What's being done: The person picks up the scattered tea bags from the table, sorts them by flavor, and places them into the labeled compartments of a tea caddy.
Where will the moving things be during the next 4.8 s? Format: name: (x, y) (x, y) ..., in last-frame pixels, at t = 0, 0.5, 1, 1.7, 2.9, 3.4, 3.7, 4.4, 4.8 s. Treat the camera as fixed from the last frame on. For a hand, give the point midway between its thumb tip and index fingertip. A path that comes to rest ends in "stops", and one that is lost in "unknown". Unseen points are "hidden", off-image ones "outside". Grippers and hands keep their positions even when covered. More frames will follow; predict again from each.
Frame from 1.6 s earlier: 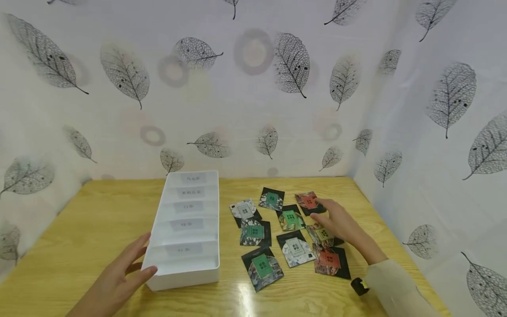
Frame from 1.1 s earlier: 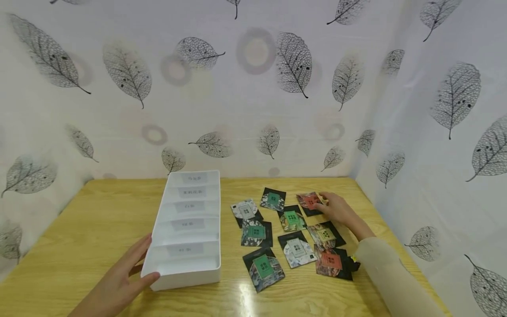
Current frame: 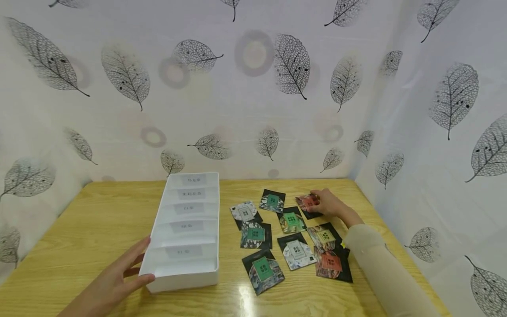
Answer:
red and black tea bag: (310, 205) (312, 207) (317, 203) (314, 192) (245, 219) (205, 232) (194, 236) (184, 256) (181, 265)
right hand: (308, 199) (309, 201) (318, 195) (317, 183) (251, 207) (213, 220) (202, 229) (192, 258) (192, 270)

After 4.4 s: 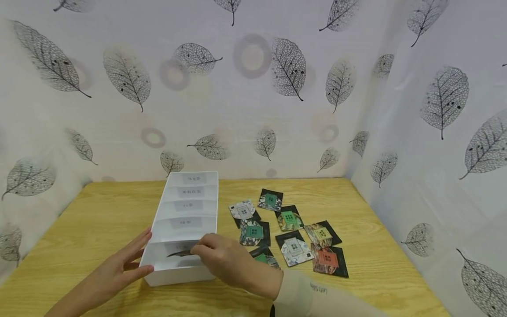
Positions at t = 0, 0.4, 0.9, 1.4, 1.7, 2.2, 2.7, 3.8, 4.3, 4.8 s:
red and black tea bag: (185, 253) (182, 262) stops
right hand: (193, 253) (193, 265) (193, 266) (195, 266) (209, 253) (243, 215) (267, 199) (309, 224) (312, 235) (318, 224)

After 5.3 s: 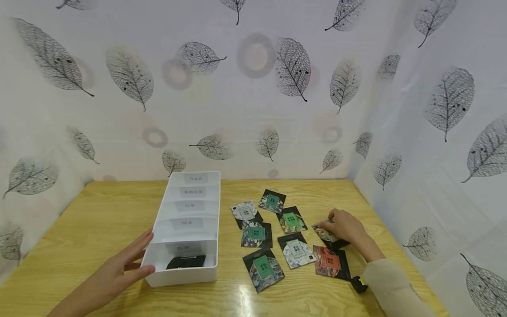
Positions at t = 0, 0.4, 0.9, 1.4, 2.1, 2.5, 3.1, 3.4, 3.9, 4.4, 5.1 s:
yellow and black tea bag: (330, 235) (330, 233) (333, 234) (336, 229) (327, 213) (305, 204) (240, 178) (218, 170) (197, 167) (191, 182) hidden
right hand: (324, 222) (325, 230) (330, 228) (338, 217) (337, 202) (314, 193) (252, 169) (229, 162) (207, 161) (202, 180) (205, 187)

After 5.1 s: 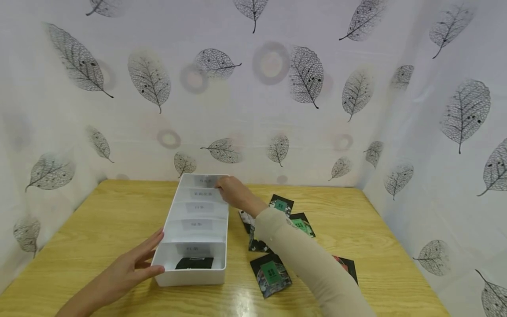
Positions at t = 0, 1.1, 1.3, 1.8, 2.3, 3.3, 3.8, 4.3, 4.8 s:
white and black tea bag: (246, 219) (246, 219) (246, 219) (246, 219) (246, 219) (255, 218) stops
right hand: (215, 189) (264, 189) (274, 197) (278, 208) (263, 209) (250, 212) stops

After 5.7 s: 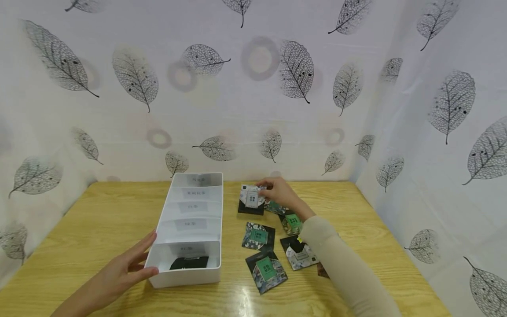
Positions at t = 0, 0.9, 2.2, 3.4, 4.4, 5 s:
white and black tea bag: (252, 200) (242, 196) (197, 213) (198, 216) hidden hidden
right hand: (255, 190) (248, 187) (205, 211) (214, 201) (288, 225) (294, 247)

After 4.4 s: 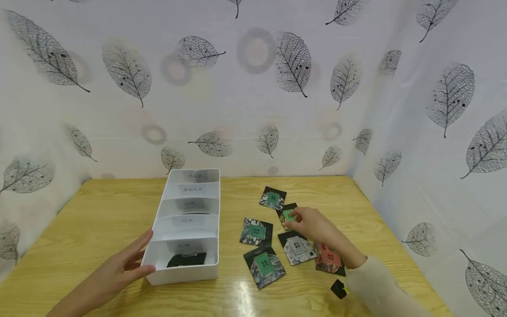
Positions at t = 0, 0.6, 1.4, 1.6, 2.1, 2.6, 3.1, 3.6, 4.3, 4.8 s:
white and black tea bag: (297, 248) (294, 247) (289, 248) (288, 249) (292, 248) (286, 247) (286, 246) (286, 244) (299, 222) (294, 221)
right hand: (286, 221) (292, 243) (287, 248) (287, 250) (295, 243) (290, 245) (294, 247) (302, 247) (308, 215) (302, 209)

